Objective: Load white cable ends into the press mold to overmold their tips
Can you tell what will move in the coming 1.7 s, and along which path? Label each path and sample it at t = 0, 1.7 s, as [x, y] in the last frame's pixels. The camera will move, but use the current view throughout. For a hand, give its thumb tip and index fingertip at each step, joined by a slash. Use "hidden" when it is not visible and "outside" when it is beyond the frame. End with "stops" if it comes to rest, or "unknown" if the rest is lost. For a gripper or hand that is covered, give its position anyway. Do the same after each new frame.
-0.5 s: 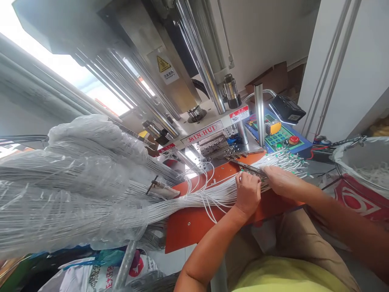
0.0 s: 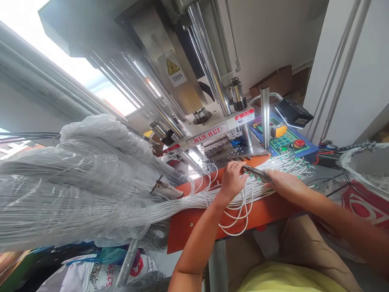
dark metal fixture bar: [255, 171] [216, 145]
small bunch of white cables: [237, 215] [222, 166]
left hand: [247, 176]/[248, 165] [209, 150]/[204, 146]
right hand: [267, 184]/[268, 180] [221, 142]/[220, 139]

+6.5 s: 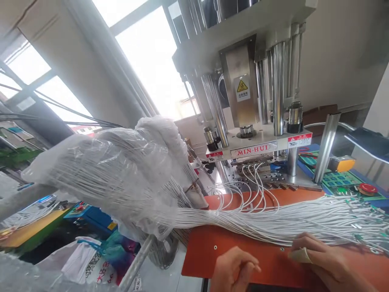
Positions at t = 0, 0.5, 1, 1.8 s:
left hand: [249, 253]/[257, 255] [250, 172]/[255, 166] [245, 172]/[251, 166] [238, 173]/[243, 167]
right hand: [306, 261]/[291, 262] [268, 165]/[259, 162] [264, 166]/[255, 162] unknown

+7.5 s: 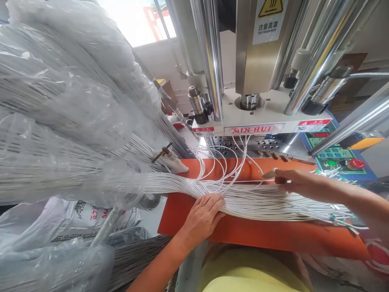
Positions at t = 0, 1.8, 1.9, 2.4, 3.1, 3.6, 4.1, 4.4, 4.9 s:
dark metal fixture bar: [277, 156] [277, 156] [277, 156] [277, 156] [279, 149] [281, 171] [286, 176] stops
small bunch of white cables: hidden [254, 223] [253, 223] [255, 234] [247, 230] [251, 230] [256, 230] stops
left hand: [222, 212]/[226, 203] [285, 209]/[280, 215] [285, 209]/[281, 215] [289, 211]/[284, 211] [278, 187]/[268, 187] [278, 185]/[269, 187] [284, 197]/[282, 199] [287, 196]/[287, 199] [286, 199]/[287, 200]
right hand: [280, 186]/[277, 187] [311, 190]/[298, 187] [311, 190]/[300, 189] [301, 193]/[282, 181] [295, 159]/[282, 152] [293, 187]/[285, 180] [300, 194]/[283, 182] [301, 194]/[283, 182] [295, 194]/[279, 181]

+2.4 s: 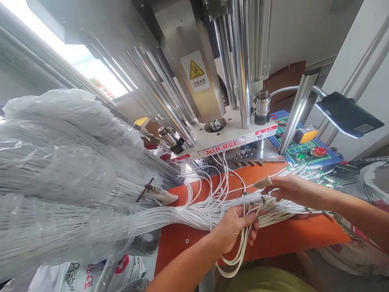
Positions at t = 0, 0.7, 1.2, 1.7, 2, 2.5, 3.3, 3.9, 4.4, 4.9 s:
dark metal fixture bar: [250, 164] [253, 157] [256, 177] [259, 181] [261, 182] [260, 182] [258, 181] [259, 181] [260, 183] [254, 182]
small bunch of white cables: [238, 247] [234, 245] [236, 244] [241, 243] [244, 245] [243, 245] [242, 242] [244, 241] [241, 242] [241, 236]
left hand: [260, 215]/[263, 215] [251, 194]/[247, 195] [250, 192]/[247, 196] [261, 201]/[261, 204] [263, 200]/[265, 202] [263, 203]/[266, 203] [261, 203]/[266, 203] [261, 206]/[268, 204] [260, 201]/[263, 201] [247, 185]/[250, 183]
right hand: [268, 195]/[254, 188] [267, 162]/[256, 159] [268, 190]/[262, 185] [272, 196]/[257, 187] [273, 195]/[258, 188] [269, 196]/[255, 187] [269, 197]/[258, 189] [269, 196]/[261, 192] [269, 201]/[256, 186] [260, 199]/[257, 192]

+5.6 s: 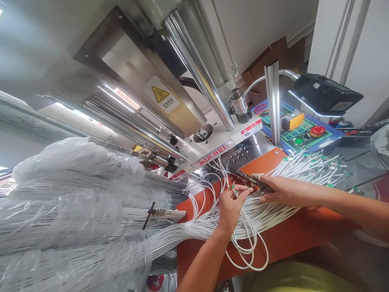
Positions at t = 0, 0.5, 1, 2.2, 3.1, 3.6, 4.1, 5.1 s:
left hand: [251, 192]/[250, 189] [254, 193]/[257, 193] [255, 190]/[256, 189] [246, 186]/[249, 185] [247, 187]/[250, 185] [237, 181]/[235, 178] [236, 183]/[230, 173] [240, 183]/[242, 183]
right hand: [262, 199]/[262, 193] [262, 198]/[262, 192] [259, 196]/[261, 191] [261, 196]/[258, 190] [261, 196]/[260, 192] [260, 196]/[259, 191] [261, 197]/[255, 188] [260, 195]/[257, 189]

